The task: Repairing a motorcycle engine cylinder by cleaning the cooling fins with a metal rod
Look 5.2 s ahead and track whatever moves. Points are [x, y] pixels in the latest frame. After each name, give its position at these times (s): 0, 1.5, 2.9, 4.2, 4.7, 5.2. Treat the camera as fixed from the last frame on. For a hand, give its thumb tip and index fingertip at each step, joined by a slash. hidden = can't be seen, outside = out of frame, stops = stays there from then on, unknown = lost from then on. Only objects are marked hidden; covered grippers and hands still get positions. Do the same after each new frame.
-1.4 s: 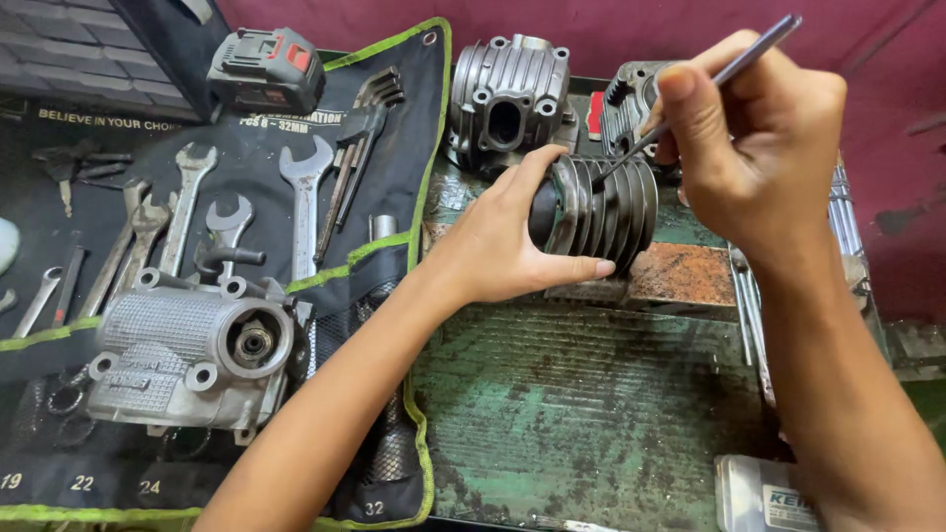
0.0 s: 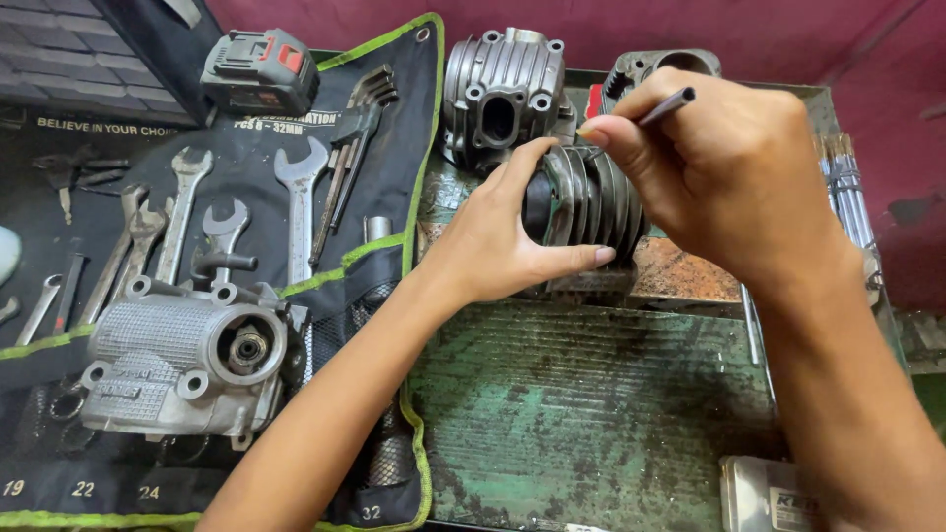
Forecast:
thin metal rod: [645, 121] [629, 120] [624, 128] [685, 93] [688, 99] [674, 91]
right hand: [594, 127]/[620, 119] [590, 110]/[607, 120] [583, 127]/[605, 128] [646, 62]/[660, 102] [645, 79]/[653, 102] [627, 65]/[647, 106]

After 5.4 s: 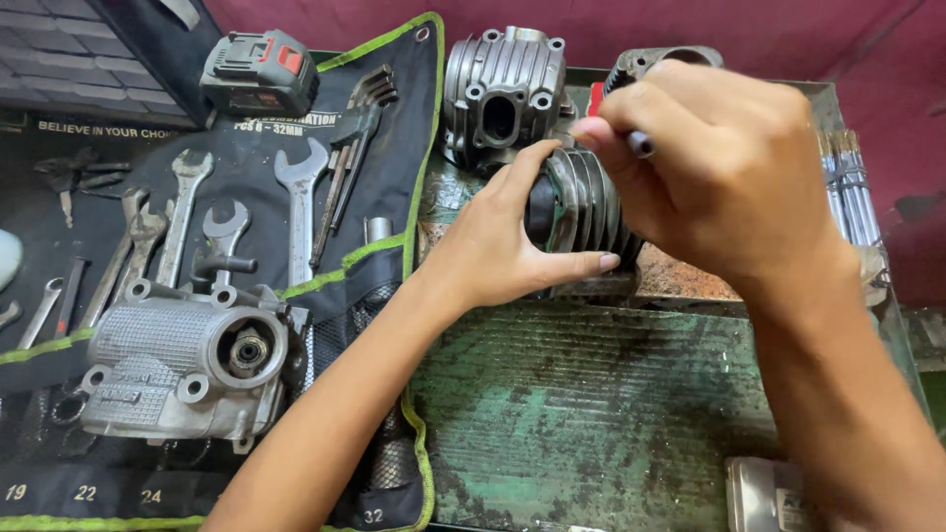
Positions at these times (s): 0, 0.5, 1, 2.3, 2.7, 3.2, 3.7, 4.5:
thin metal rod: [633, 145] [652, 110] [622, 135] [673, 99] [651, 108] [632, 131] [640, 132] [659, 132]
right hand: [591, 126]/[615, 130] [604, 100]/[627, 117] [581, 129]/[600, 132] [625, 81]/[641, 102] [603, 98]/[628, 121] [591, 136]/[611, 132] [591, 134]/[620, 136] [611, 92]/[683, 163]

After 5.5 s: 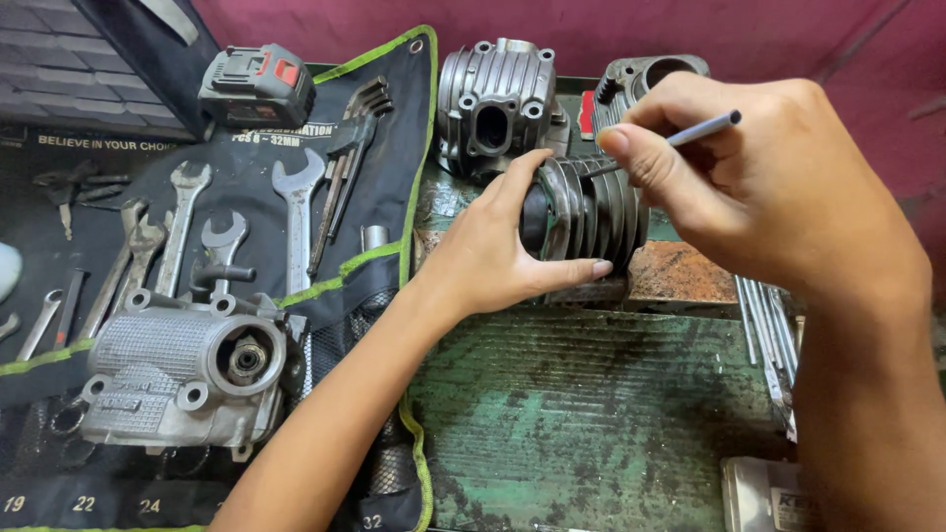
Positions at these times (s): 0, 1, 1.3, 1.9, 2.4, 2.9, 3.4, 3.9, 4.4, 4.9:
thin metal rod: [662, 145] [626, 167] [641, 135] [662, 148] [647, 152] [666, 148] [648, 168] [643, 172] [648, 153] [647, 183]
right hand: [609, 142]/[625, 157] [577, 136]/[683, 197] [606, 125]/[654, 151] [636, 165]/[624, 136] [597, 129]/[691, 181] [586, 154]/[615, 145] [618, 179]/[631, 180] [597, 152]/[690, 199] [592, 169]/[616, 183] [626, 195]/[625, 181]

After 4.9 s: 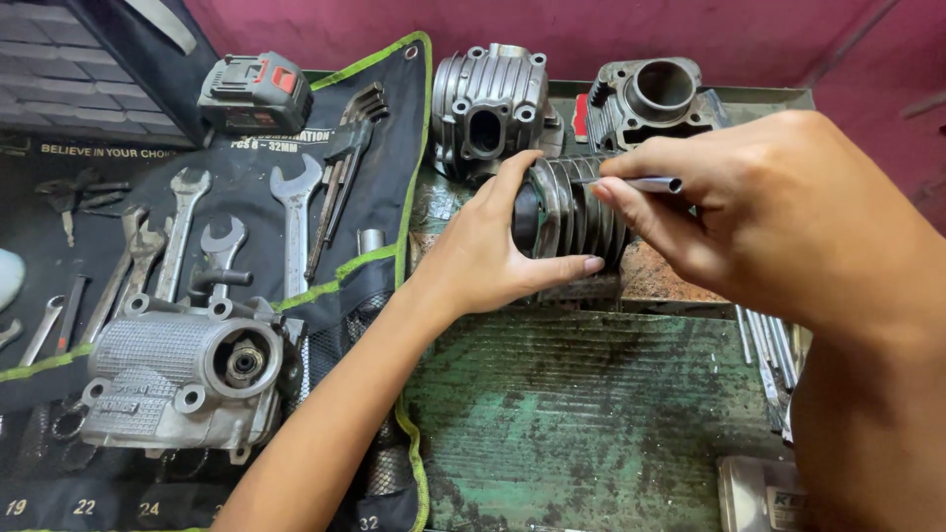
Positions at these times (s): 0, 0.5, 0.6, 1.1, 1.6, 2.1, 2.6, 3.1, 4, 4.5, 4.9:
thin metal rod: [633, 185] [613, 187] [612, 173] [627, 163] [625, 187] [622, 171] [634, 177] [644, 130] [731, 71] [703, 104] [685, 113]
right hand: [612, 197]/[611, 183] [559, 169]/[685, 219] [548, 168]/[682, 217] [609, 178]/[590, 161] [580, 160]/[661, 206] [566, 205]/[589, 196] [601, 177]/[629, 186] [572, 82]/[689, 172] [669, 61]/[693, 61] [644, 78]/[674, 110] [628, 88]/[655, 118]

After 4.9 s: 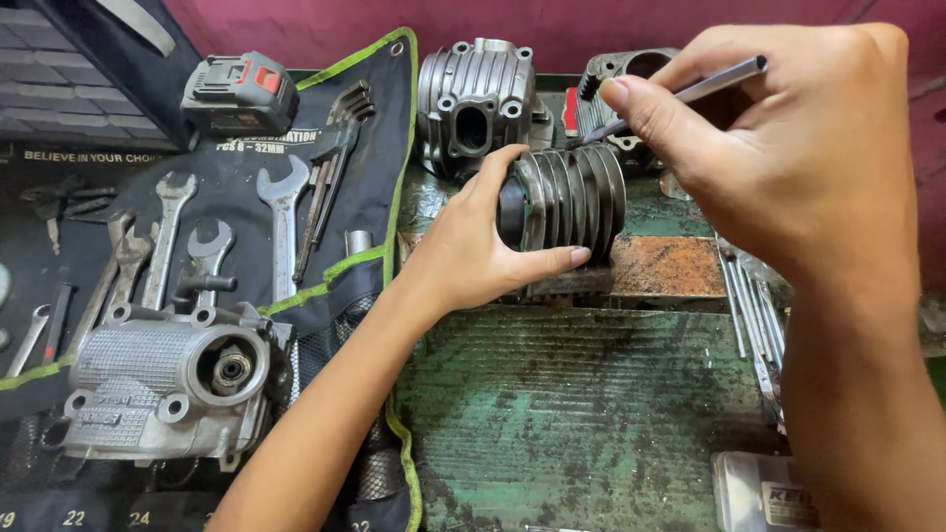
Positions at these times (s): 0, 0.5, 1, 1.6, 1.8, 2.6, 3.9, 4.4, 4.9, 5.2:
thin metal rod: [668, 103] [649, 108] [629, 119] [617, 136] [629, 118] [634, 142] [628, 169] [634, 149] [617, 173] [623, 169]
right hand: [610, 79]/[638, 109] [576, 77]/[645, 136] [605, 122]/[600, 121] [549, 111]/[646, 172] [584, 76]/[648, 155] [618, 160]/[625, 155] [585, 181]/[604, 178] [567, 152]/[576, 126] [590, 192]/[590, 167] [582, 167]/[654, 190]

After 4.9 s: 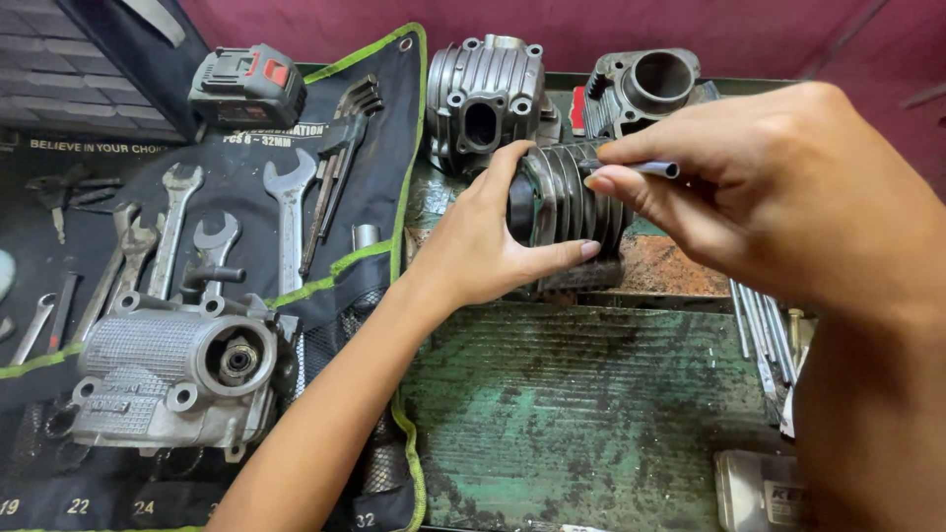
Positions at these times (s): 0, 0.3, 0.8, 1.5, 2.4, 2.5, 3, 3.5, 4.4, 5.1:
thin metal rod: [631, 171] [636, 168] [640, 156] [647, 150] [650, 167] [644, 160] [728, 98] [667, 126] [637, 173] [661, 134]
right hand: [604, 190]/[604, 165] [595, 166]/[667, 189] [625, 178]/[608, 167] [593, 124]/[712, 181] [610, 140]/[695, 193] [592, 138]/[722, 195] [708, 38]/[767, 148] [644, 71]/[679, 148] [631, 185]/[608, 184] [652, 151]/[637, 138]

